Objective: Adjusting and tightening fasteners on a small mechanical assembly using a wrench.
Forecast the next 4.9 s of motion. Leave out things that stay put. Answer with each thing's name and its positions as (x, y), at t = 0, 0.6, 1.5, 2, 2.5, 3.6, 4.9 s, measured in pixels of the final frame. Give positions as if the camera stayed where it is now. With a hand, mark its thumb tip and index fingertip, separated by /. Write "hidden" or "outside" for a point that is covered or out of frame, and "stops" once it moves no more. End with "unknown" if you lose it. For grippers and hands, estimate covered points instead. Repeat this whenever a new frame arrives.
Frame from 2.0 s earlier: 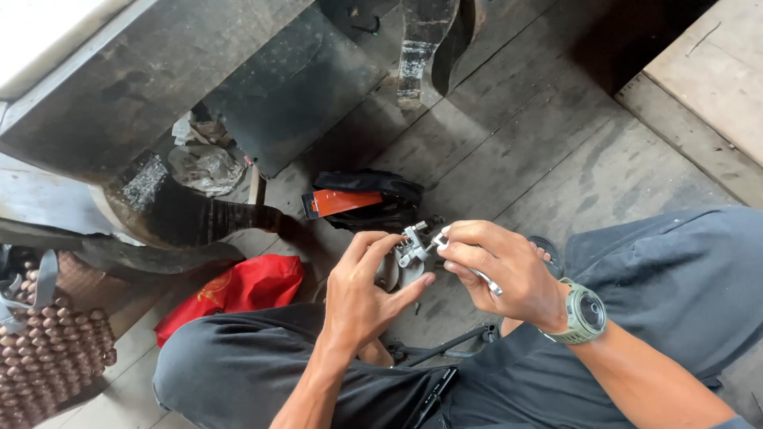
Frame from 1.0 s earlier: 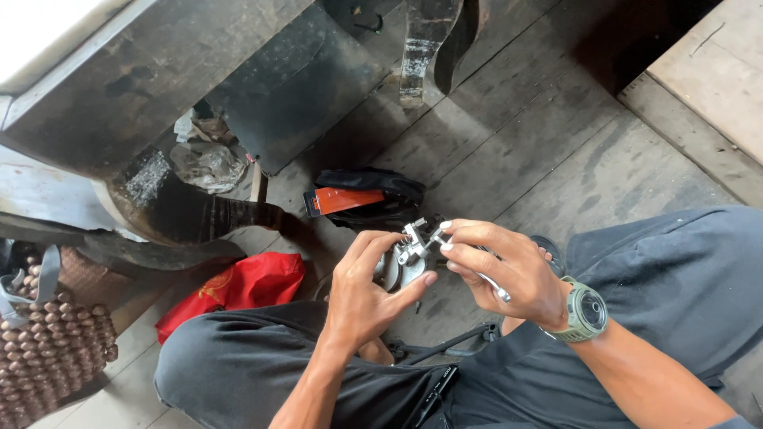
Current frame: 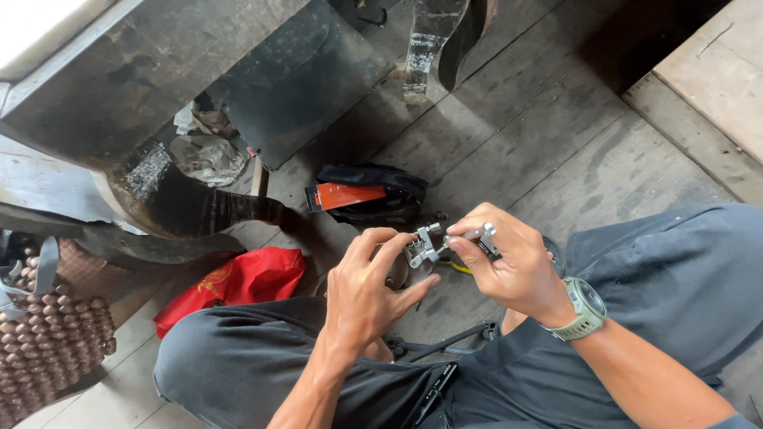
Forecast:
small silver combination wrench: (469, 237) (464, 217) (465, 225) (472, 220) (509, 217) (474, 263) (471, 249)
right hand: (453, 237)/(450, 232) (455, 225)/(455, 234) (456, 215)/(458, 241) (466, 207)/(458, 229) (495, 212)/(481, 216) (455, 256)/(443, 243) (457, 247)/(446, 235)

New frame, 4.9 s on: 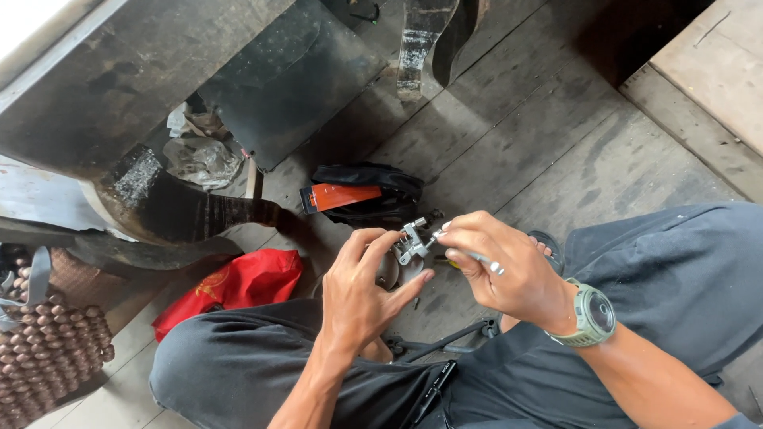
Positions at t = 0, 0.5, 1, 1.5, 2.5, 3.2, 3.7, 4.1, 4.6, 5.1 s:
small silver metal mechanical assembly: (404, 254) (405, 254) (405, 255) (412, 261) (417, 264) (405, 257) (402, 256) (401, 254) (402, 257) (408, 259)
small silver combination wrench: (466, 251) (464, 265) (463, 258) (462, 245) (458, 226) (471, 254) (453, 279) (454, 278) (460, 270) (463, 245)
left hand: (428, 271)/(402, 235) (430, 273)/(403, 238) (426, 274)/(404, 238) (428, 279)/(411, 244) (427, 276)/(419, 247) (423, 272)/(404, 238) (424, 275)/(400, 239) (424, 276)/(398, 239) (427, 278)/(401, 239) (427, 278)/(404, 242)
right hand: (451, 250)/(440, 238) (443, 258)/(439, 245) (447, 255)/(438, 244) (450, 248)/(441, 243) (453, 220)/(453, 247) (456, 255)/(446, 245) (437, 270)/(433, 259) (440, 271)/(432, 256) (442, 261)/(438, 250) (447, 250)/(440, 239)

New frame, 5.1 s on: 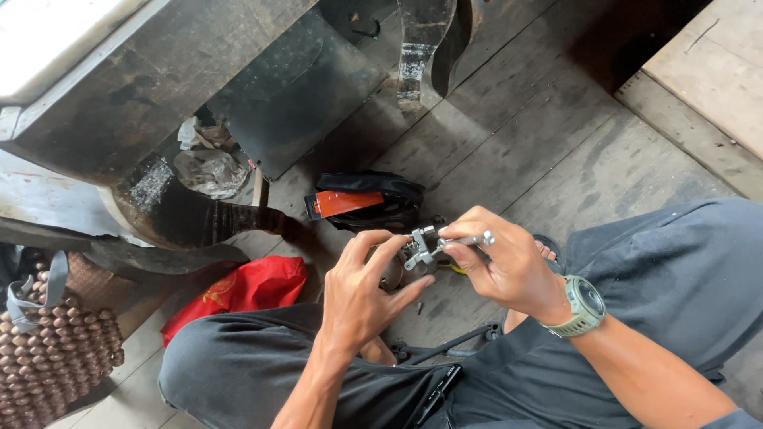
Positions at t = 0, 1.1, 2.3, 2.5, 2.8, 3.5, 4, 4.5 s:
small silver combination wrench: (464, 241) (458, 226) (461, 266) (459, 261) (459, 259) (467, 224) (463, 223) (473, 217)
right hand: (447, 245)/(441, 235) (450, 217)/(451, 242) (444, 261)/(438, 250) (443, 255)/(437, 245) (441, 253)/(435, 243) (454, 232)/(453, 237) (456, 220)/(452, 243) (466, 214)/(461, 236)

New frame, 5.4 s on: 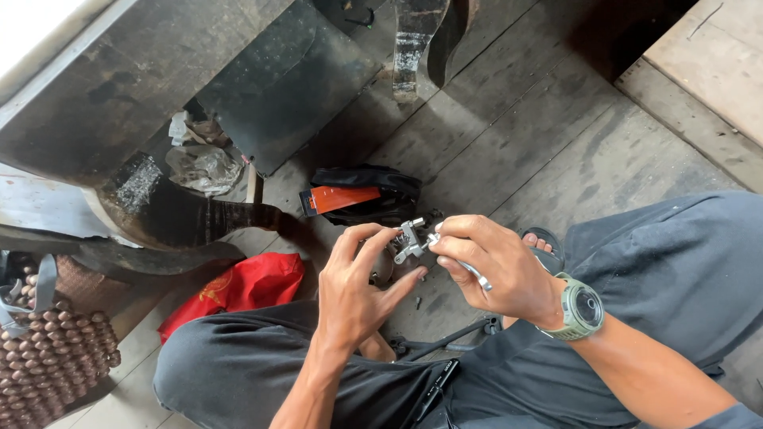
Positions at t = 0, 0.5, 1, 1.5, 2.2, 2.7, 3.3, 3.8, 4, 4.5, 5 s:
small silver combination wrench: (461, 262) (460, 243) (452, 216) (451, 224) (472, 237) (457, 255) (472, 237) (463, 256) stops
left hand: (422, 268)/(398, 234) (424, 270)/(403, 233) (423, 283)/(412, 240) (419, 282)/(406, 240) (416, 273)/(396, 231) (417, 275)/(399, 232) (423, 271)/(405, 236) (422, 269)/(405, 234) (423, 267)/(404, 232) (422, 268)/(404, 229) (421, 266)/(400, 226)
right hand: (443, 257)/(434, 245) (441, 246)/(435, 236) (442, 233)/(443, 234) (444, 222)/(442, 234) (455, 241)/(449, 233) (437, 256)/(435, 242) (456, 232)/(441, 229) (448, 253)/(436, 244) (446, 257)/(437, 245) (444, 257)/(440, 239) (448, 252)/(440, 233)

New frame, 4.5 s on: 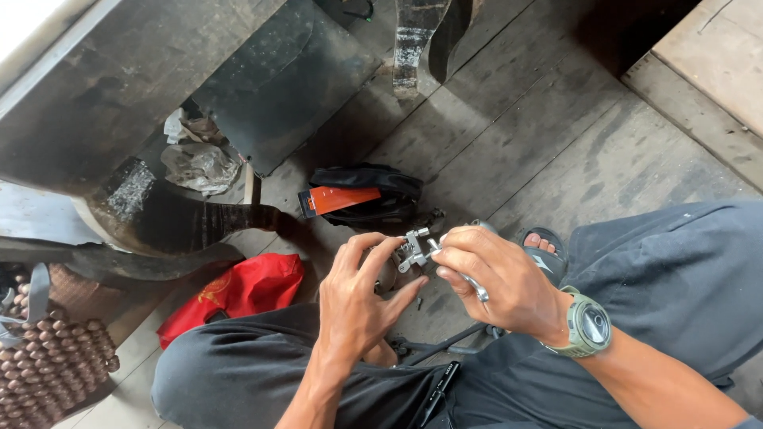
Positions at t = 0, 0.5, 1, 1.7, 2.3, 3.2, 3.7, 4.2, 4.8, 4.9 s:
small silver metal mechanical assembly: (404, 257) (402, 255) (404, 261) (411, 269) (416, 265) (422, 253) (424, 248) (413, 256) (395, 271) (397, 274)
small silver combination wrench: (460, 272) (460, 266) (458, 255) (461, 239) (471, 225) (491, 220) (492, 216) (485, 233) (463, 268) (457, 267)
left hand: (420, 280)/(402, 240) (419, 277)/(398, 238) (416, 285)/(403, 242) (418, 293)/(409, 250) (434, 291)/(411, 240) (459, 282)/(406, 216) (462, 278)/(415, 220) (430, 278)/(411, 239) (426, 293)/(385, 253) (429, 297)/(385, 254)
right hand: (443, 270)/(438, 253) (447, 265)/(439, 246) (440, 258)/(440, 248) (450, 242)/(449, 256) (459, 230)/(460, 237) (491, 204)/(475, 231) (496, 210)/(476, 219) (485, 236)/(461, 229) (443, 271)/(436, 252) (440, 271)/(435, 255)

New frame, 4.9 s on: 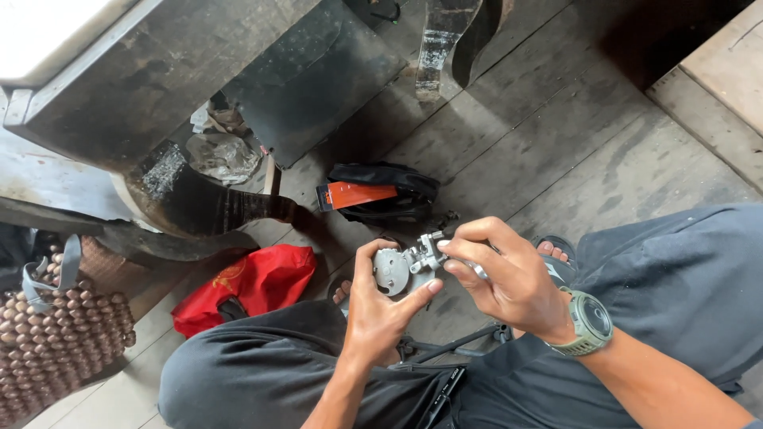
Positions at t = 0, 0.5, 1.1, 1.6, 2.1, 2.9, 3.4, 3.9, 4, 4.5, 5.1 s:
small silver metal mechanical assembly: (405, 266) (423, 259) (432, 261) (425, 263) (411, 249) (399, 246) (408, 242) (408, 243) (408, 242) (404, 245) (410, 253)
small silver combination wrench: (465, 260) (481, 226) (492, 227) (487, 231) (483, 229) (469, 229) (476, 230) (477, 231) (476, 231) (475, 250) (483, 233)
left hand: (436, 290)/(395, 247) (449, 288)/(407, 235) (460, 291)/(420, 235) (457, 297)/(414, 238) (445, 272)/(401, 226) (430, 263)/(392, 228) (432, 255)/(405, 227) (429, 256)/(406, 228) (428, 256)/(405, 227) (435, 261)/(396, 229) (442, 277)/(395, 231)
right hand: (449, 264)/(444, 247) (469, 229)/(482, 186) (485, 220)/(496, 169) (486, 214)/(488, 187) (488, 218)/(492, 206) (476, 236)/(478, 222) (479, 233)/(484, 224) (481, 235)/(485, 230) (480, 236)/(484, 229) (469, 251)/(474, 243) (479, 234)/(479, 223)

